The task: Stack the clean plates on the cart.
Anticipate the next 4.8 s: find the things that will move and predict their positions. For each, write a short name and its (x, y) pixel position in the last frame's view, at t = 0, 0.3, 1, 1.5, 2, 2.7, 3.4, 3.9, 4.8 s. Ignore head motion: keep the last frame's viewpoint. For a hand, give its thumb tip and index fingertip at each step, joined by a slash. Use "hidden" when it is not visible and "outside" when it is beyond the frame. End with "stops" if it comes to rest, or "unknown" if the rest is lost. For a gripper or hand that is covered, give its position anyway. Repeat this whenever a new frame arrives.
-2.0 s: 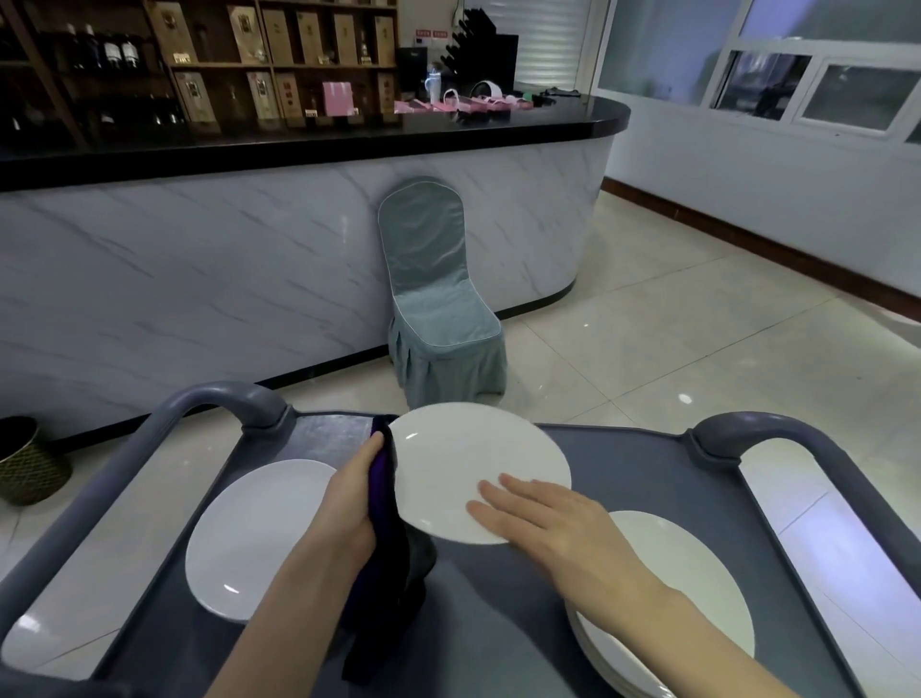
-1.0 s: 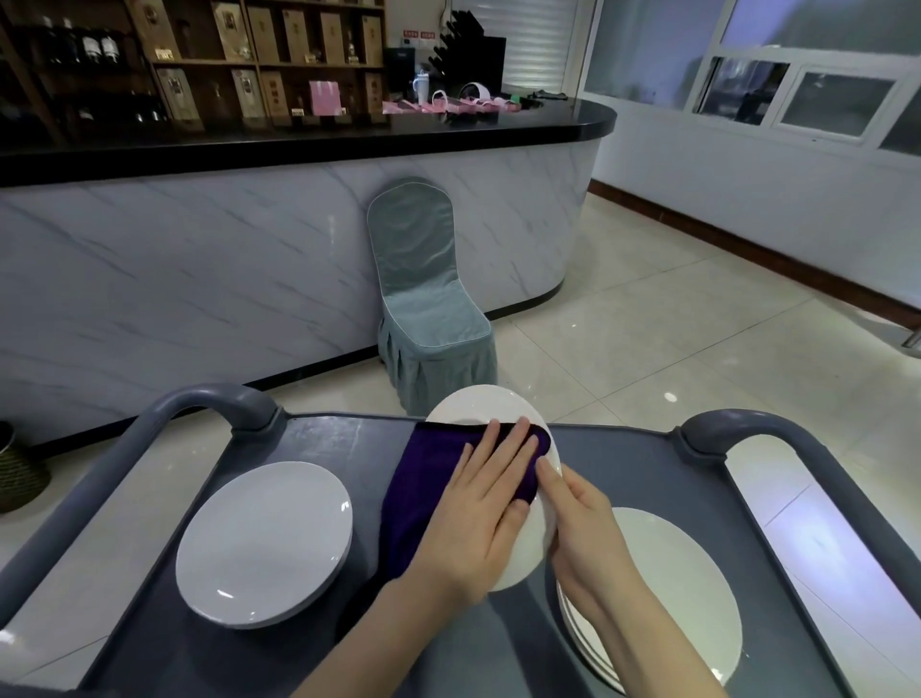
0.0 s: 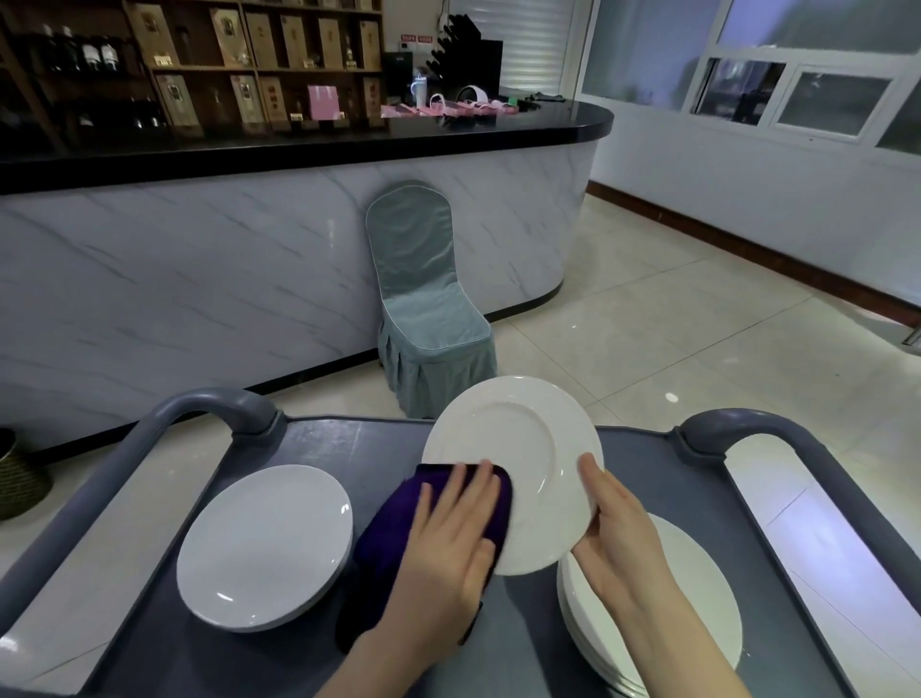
white plate: (512, 472) (502, 488) (524, 466) (508, 497) (508, 512) (523, 504) (512, 497) (509, 483) (335, 507)
purple and dark cloth: (410, 540) (445, 511) (443, 540) (412, 578) (437, 535) (414, 556) (418, 571) (434, 593) (419, 586)
left hand: (481, 541)/(499, 476) (492, 478)/(499, 423) (533, 570)/(552, 504) (461, 448)/(461, 408) (541, 571)/(550, 499) (481, 536)/(480, 477) (498, 572)/(506, 508) (421, 520)/(428, 489) (239, 516)/(234, 480)
right hand: (582, 457)/(551, 454) (555, 471)/(524, 465) (584, 455)/(555, 455) (574, 466)/(541, 466) (550, 478)/(524, 486) (580, 467)/(552, 472) (561, 475)/(539, 480) (542, 460)/(521, 480) (383, 502)/(397, 478)

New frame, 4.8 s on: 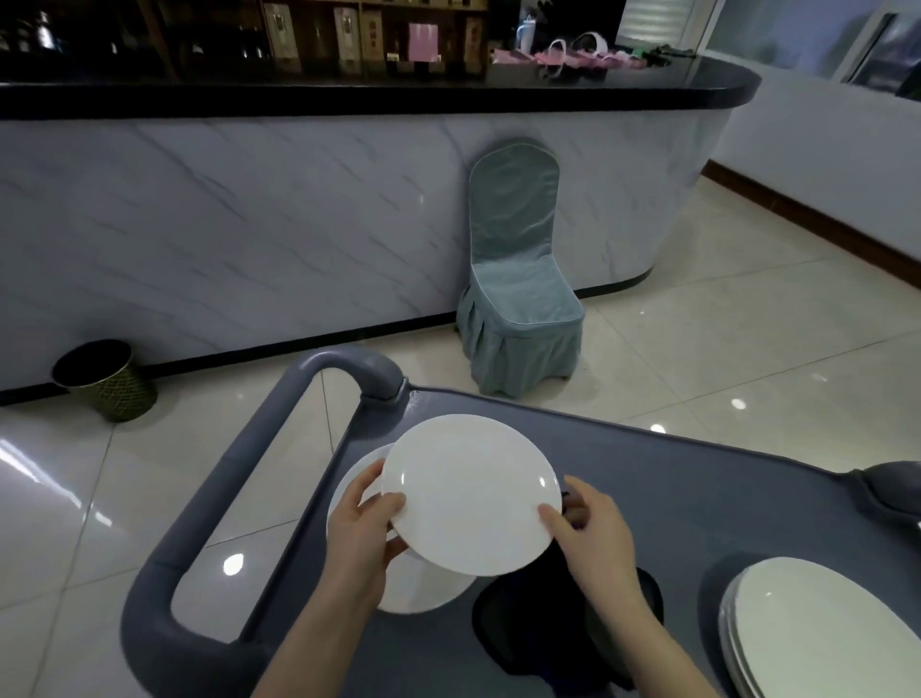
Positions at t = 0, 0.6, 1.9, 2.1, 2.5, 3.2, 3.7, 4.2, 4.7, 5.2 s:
white plate: (471, 494) (414, 523) (395, 520) stops
white plate: (832, 640) (832, 640) (832, 640) (791, 669) (775, 663) (731, 620) (703, 634) (670, 586) (664, 562) (647, 519)
purple and dark cloth: (554, 619) (554, 619) (554, 619) (554, 619) (554, 619) (554, 619) (596, 615) (725, 643) (693, 601) (709, 609)
left hand: (399, 498)/(393, 458) (334, 528)/(331, 496) (732, 610)/(734, 597) (790, 648)/(767, 595) (778, 664)/(745, 586) (687, 583)/(688, 564) (593, 546)/(584, 548) (737, 608)/(727, 619) (748, 649)/(739, 622) (751, 646)/(771, 575)
right hand: (546, 509)/(557, 483) (484, 528)/(486, 500) (834, 645)/(827, 614) outside outside (893, 641)/(884, 609) (831, 629)/(804, 633) (798, 577)/(783, 595) (790, 555)/(765, 551) (789, 518)/(752, 520)

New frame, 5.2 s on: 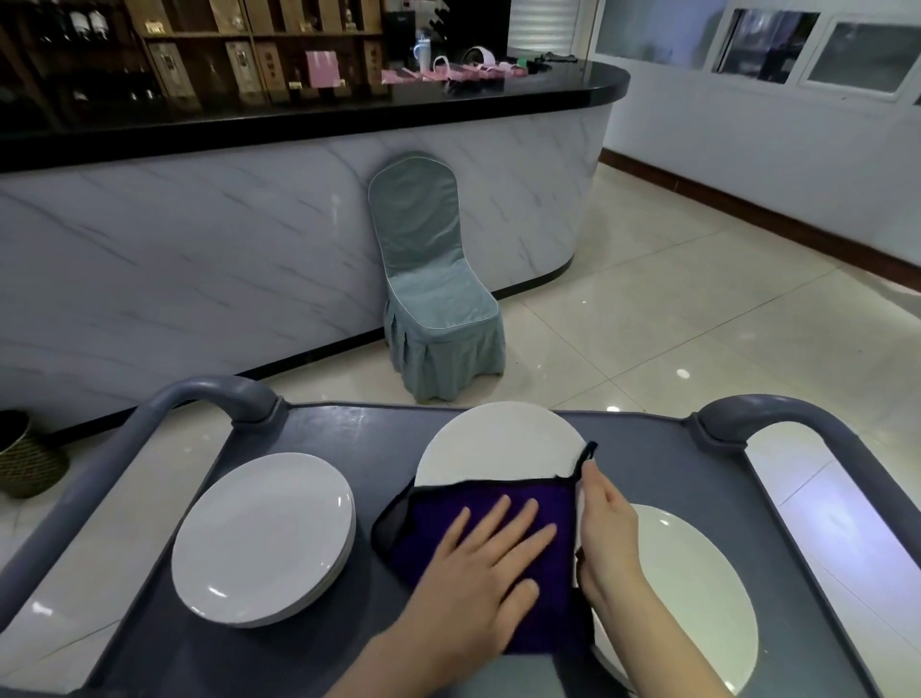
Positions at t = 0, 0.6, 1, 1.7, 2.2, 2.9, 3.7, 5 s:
white plate: (504, 489) (483, 510) (526, 502) (481, 529) (536, 579) (535, 554) (505, 491) (537, 555)
purple and dark cloth: (489, 554) (468, 532) (459, 549) (461, 555) (457, 576) (441, 575) (431, 570) (438, 574)
left hand: (531, 579)/(552, 514) (532, 542)/(539, 478) (508, 557)/(513, 493) (538, 553)/(538, 489) (521, 496)/(494, 482) (471, 461)/(466, 477) (418, 444)/(432, 462) (487, 465)/(484, 475)
right hand: (582, 462)/(553, 470) (564, 476)/(539, 476) (602, 460)/(577, 489) (552, 494)/(525, 498) (523, 494)/(506, 485) (546, 460)/(534, 454) (574, 453)/(570, 437) (527, 450)/(527, 477)

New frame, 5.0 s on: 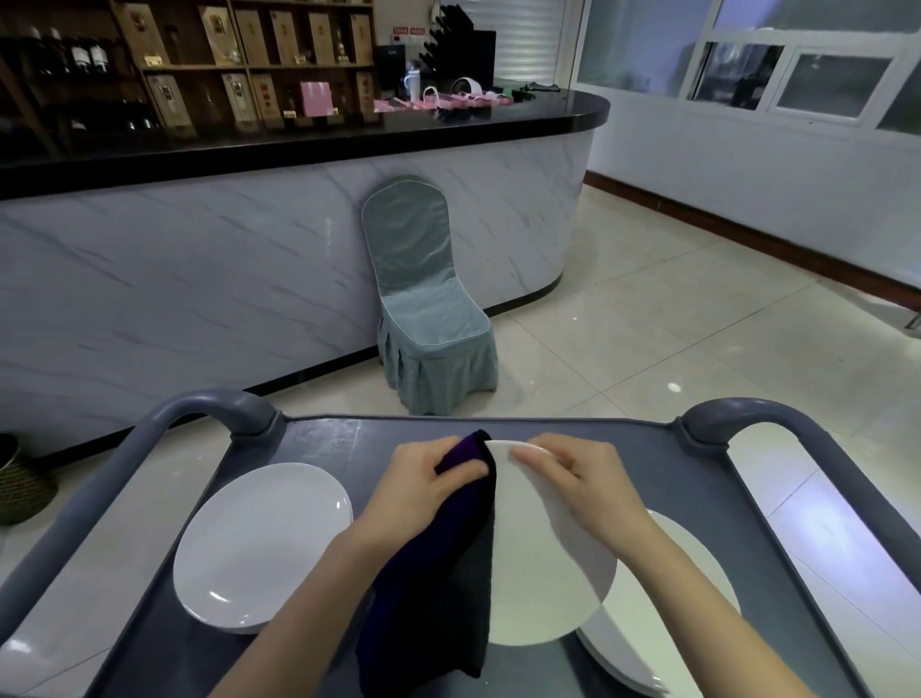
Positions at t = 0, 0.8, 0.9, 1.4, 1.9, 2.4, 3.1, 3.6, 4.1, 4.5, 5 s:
white plate: (527, 543) (521, 531) (520, 516) (515, 509) (493, 462) (519, 551) (510, 527) (491, 474) (502, 517) (484, 469) (496, 541)
purple and dark cloth: (435, 568) (433, 544) (428, 565) (426, 577) (446, 553) (434, 551) (421, 570) (421, 555) (400, 548) (428, 558) (405, 536)
left hand: (479, 463)/(477, 473) (467, 460)/(463, 471) (439, 461)/(444, 473) (432, 475)/(443, 485) (412, 457)/(427, 471) (480, 472)/(463, 485) (433, 466)/(439, 479) (413, 450)/(427, 461) (451, 444)/(444, 462) (404, 461)/(419, 483) (466, 462)/(450, 473)
right hand: (516, 447)/(517, 472) (520, 445)/(537, 475) (548, 429)/(556, 465) (565, 427)/(565, 459) (575, 435)/(559, 473) (490, 468)/(519, 493) (520, 434)/(542, 475) (554, 406)/(561, 456) (500, 436)/(505, 449) (557, 426)/(539, 462) (486, 457)/(517, 481)

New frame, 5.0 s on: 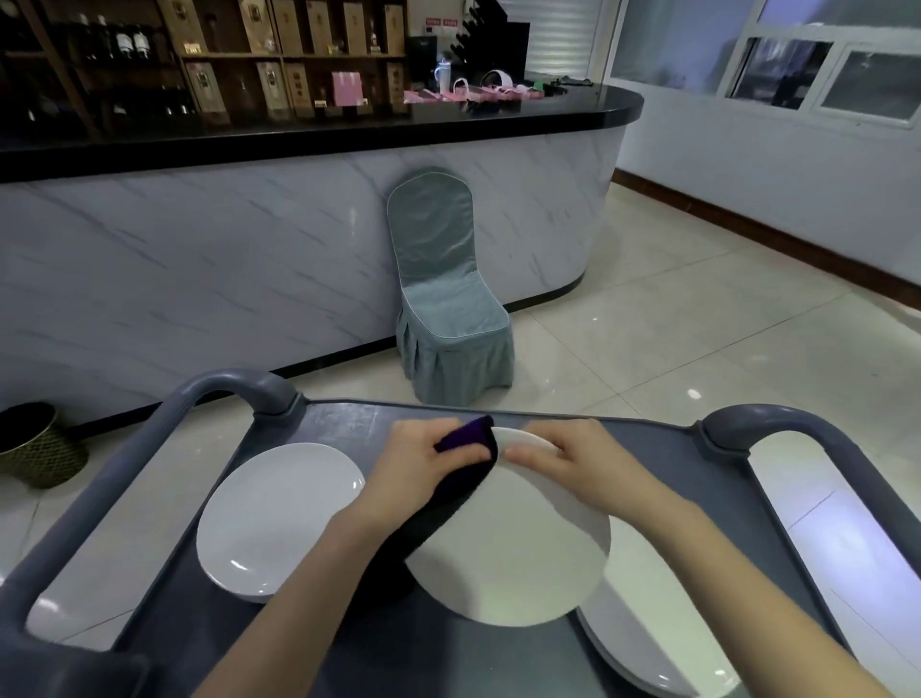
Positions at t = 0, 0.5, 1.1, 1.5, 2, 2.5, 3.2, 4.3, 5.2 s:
white plate: (509, 528) (491, 462) (497, 441) (470, 444) (485, 474) (501, 486) (517, 516) (516, 468) (501, 485)
purple and dark cloth: (420, 518) (415, 529) (456, 551) (395, 541) (411, 540) (434, 476) (428, 501) (420, 536) (424, 523)
left hand: (483, 450)/(466, 460) (413, 428)/(422, 459) (428, 453)/(441, 458) (394, 422)/(406, 442) (413, 414)/(442, 432) (503, 460)/(506, 398) (500, 473)/(503, 410) (513, 550)/(518, 484) (525, 508)/(534, 451)
right hand: (503, 446)/(533, 471) (559, 414)/(563, 447) (578, 427)/(551, 439) (513, 531)/(513, 455) (497, 518)/(458, 483) (526, 447)/(504, 436) (528, 465)/(509, 476) (571, 435)/(554, 440) (540, 456)/(510, 452)

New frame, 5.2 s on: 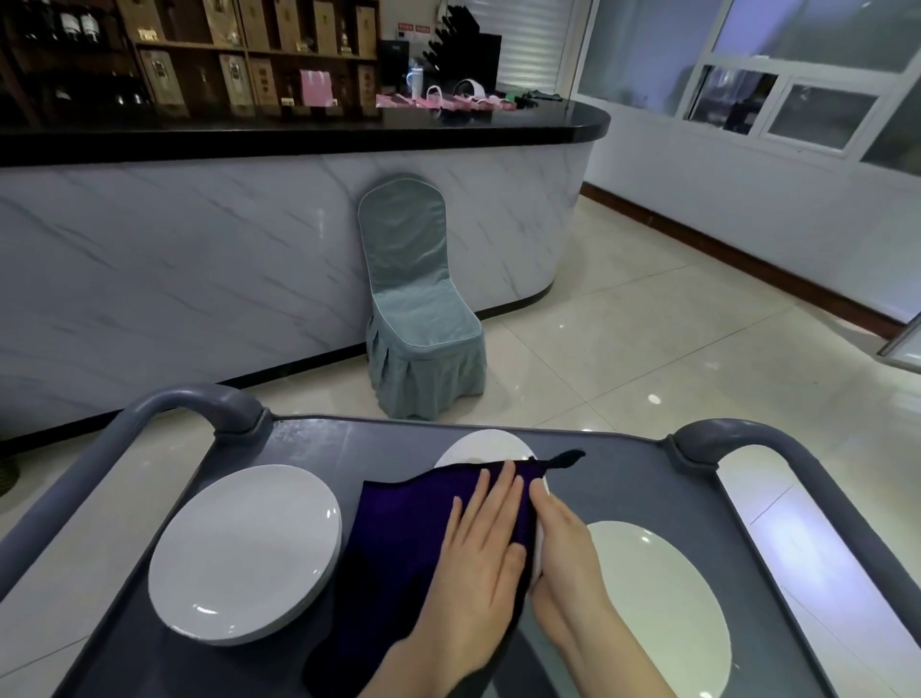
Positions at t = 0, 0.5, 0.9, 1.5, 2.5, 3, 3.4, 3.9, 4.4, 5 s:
white plate: (489, 515) (516, 518) (514, 520) (529, 508) (312, 525) (258, 543) (255, 549) stops
white plate: (653, 610) (653, 610) (653, 610) (653, 610) (653, 610) (653, 610) (653, 610) (653, 610) (653, 610) (609, 619)
purple and dark cloth: (410, 561) (395, 570) (402, 566) (394, 588) stops
left hand: (512, 537)/(520, 477) (463, 519)/(456, 467) (473, 511)/(468, 460) (450, 526)/(448, 495) (233, 529)/(221, 501) (160, 561)/(158, 533) (156, 569)/(151, 539) (211, 538)/(220, 514) (532, 577)/(530, 555) (572, 624)/(563, 576)
right hand: (526, 481)/(496, 478) (558, 473)/(530, 484) (557, 478)/(531, 487) (569, 474)/(547, 500) (380, 534)/(394, 495) (327, 546)/(330, 507) (326, 545)/(331, 509) (377, 531)/(369, 512) (635, 604)/(642, 569) (705, 646)/(709, 613)

